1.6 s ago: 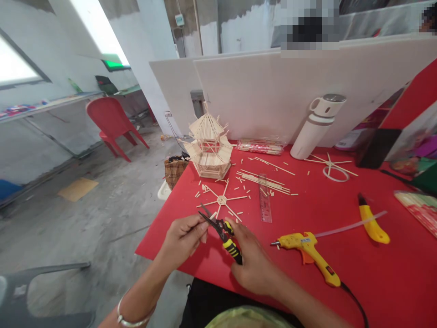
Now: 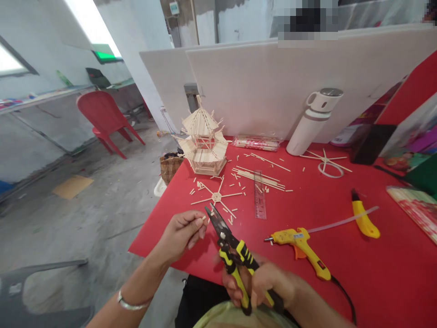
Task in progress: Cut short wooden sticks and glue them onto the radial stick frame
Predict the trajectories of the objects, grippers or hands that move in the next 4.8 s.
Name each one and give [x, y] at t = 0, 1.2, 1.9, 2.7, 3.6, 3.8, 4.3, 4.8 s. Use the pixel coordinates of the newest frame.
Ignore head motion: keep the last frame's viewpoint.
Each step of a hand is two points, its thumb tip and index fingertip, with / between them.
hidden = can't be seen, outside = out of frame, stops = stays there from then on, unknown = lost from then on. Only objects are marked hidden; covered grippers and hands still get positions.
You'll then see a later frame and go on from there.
yellow and black snips: [234, 254] [251, 247] [300, 190] [301, 194] stops
radial stick frame with hexagonal hub: [216, 197] [216, 197] [216, 197] [216, 197] [213, 202] [214, 203] stops
short wooden stick: [204, 219] [211, 206] hidden hidden hidden hidden hidden hidden
left hand: [204, 218]/[205, 227] [214, 207]/[212, 213] [280, 187]/[275, 187] [206, 197]/[206, 199] [203, 206]/[201, 208] [202, 205]/[202, 208] [206, 198]/[212, 200] [209, 201]/[213, 204]
right hand: [255, 302]/[220, 265] [265, 278]/[251, 271] [294, 192]/[306, 182] [226, 208]/[227, 211] [222, 196]/[218, 197] [216, 193]/[216, 196] [216, 198]/[218, 202] [214, 200]/[219, 204]

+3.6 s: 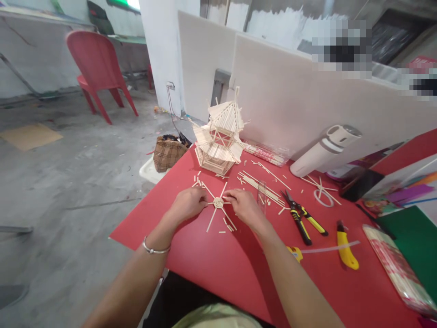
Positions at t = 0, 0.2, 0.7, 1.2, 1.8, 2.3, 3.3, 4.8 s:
yellow hot glue gun: [295, 253] [295, 253] [295, 253] [295, 253] [295, 253] [295, 253] [293, 258] [246, 202]
radial stick frame with hexagonal hub: [218, 202] [218, 203] [218, 204] [220, 207] [220, 207] [216, 218] stops
short wooden stick: hidden hidden hidden hidden [216, 196] [210, 192] [212, 215] hidden
left hand: [205, 203]/[203, 205] [205, 202]/[204, 205] [211, 195]/[214, 199] [212, 199]/[215, 204] [218, 199]/[213, 205] [213, 194]/[211, 190] [213, 215]/[211, 213] [209, 208]/[211, 209]
right hand: [228, 198]/[223, 198] [221, 193]/[219, 195] [218, 198]/[219, 202] [218, 200]/[221, 205] [221, 198]/[219, 199] [233, 215]/[232, 219] [303, 282]/[303, 263] [244, 215]/[252, 211]

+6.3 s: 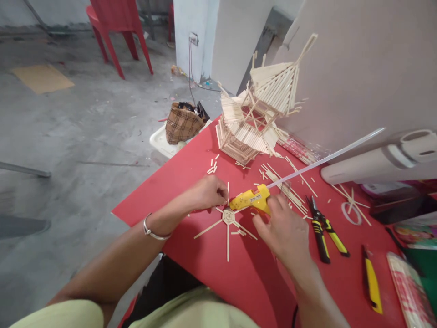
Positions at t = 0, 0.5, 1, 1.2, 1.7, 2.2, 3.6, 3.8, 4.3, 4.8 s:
yellow hot glue gun: [256, 199] [258, 198] [259, 199] [259, 199] [261, 200] [265, 205] [270, 215] stops
right hand: [263, 212]/[266, 209] [264, 212]/[268, 208] [267, 212]/[270, 210] [266, 212]/[270, 210] [265, 215]/[270, 210] [261, 218]/[269, 215] [260, 227]/[270, 226] [260, 227]/[269, 226] [257, 228]/[268, 232] [256, 228]/[267, 233]

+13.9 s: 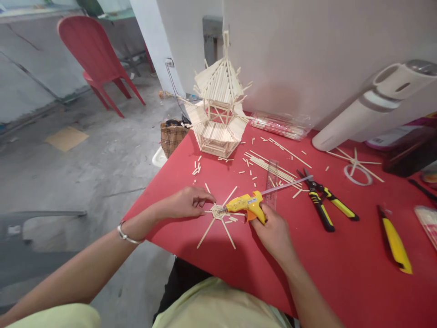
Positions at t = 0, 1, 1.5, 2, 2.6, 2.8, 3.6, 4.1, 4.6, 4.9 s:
yellow hot glue gun: [252, 203] [251, 202] [251, 203] [251, 202] [251, 202] [251, 202] [258, 199] [261, 201] [266, 201] [271, 202]
left hand: [204, 213]/[215, 204] [207, 211]/[216, 207] [207, 211]/[216, 207] [205, 211]/[210, 210] [206, 211]/[210, 210] [205, 209]/[209, 208] [203, 202]/[200, 210] [200, 203]/[200, 214] [205, 199]/[203, 200] [230, 220]/[225, 225]
right hand: [253, 215]/[254, 214] [253, 215]/[254, 214] [253, 215]/[254, 214] [253, 215]/[253, 213] [253, 215]/[253, 213] [253, 215]/[253, 213] [256, 219]/[256, 211] [257, 221]/[259, 211] [260, 220]/[263, 211] [265, 219]/[268, 213]

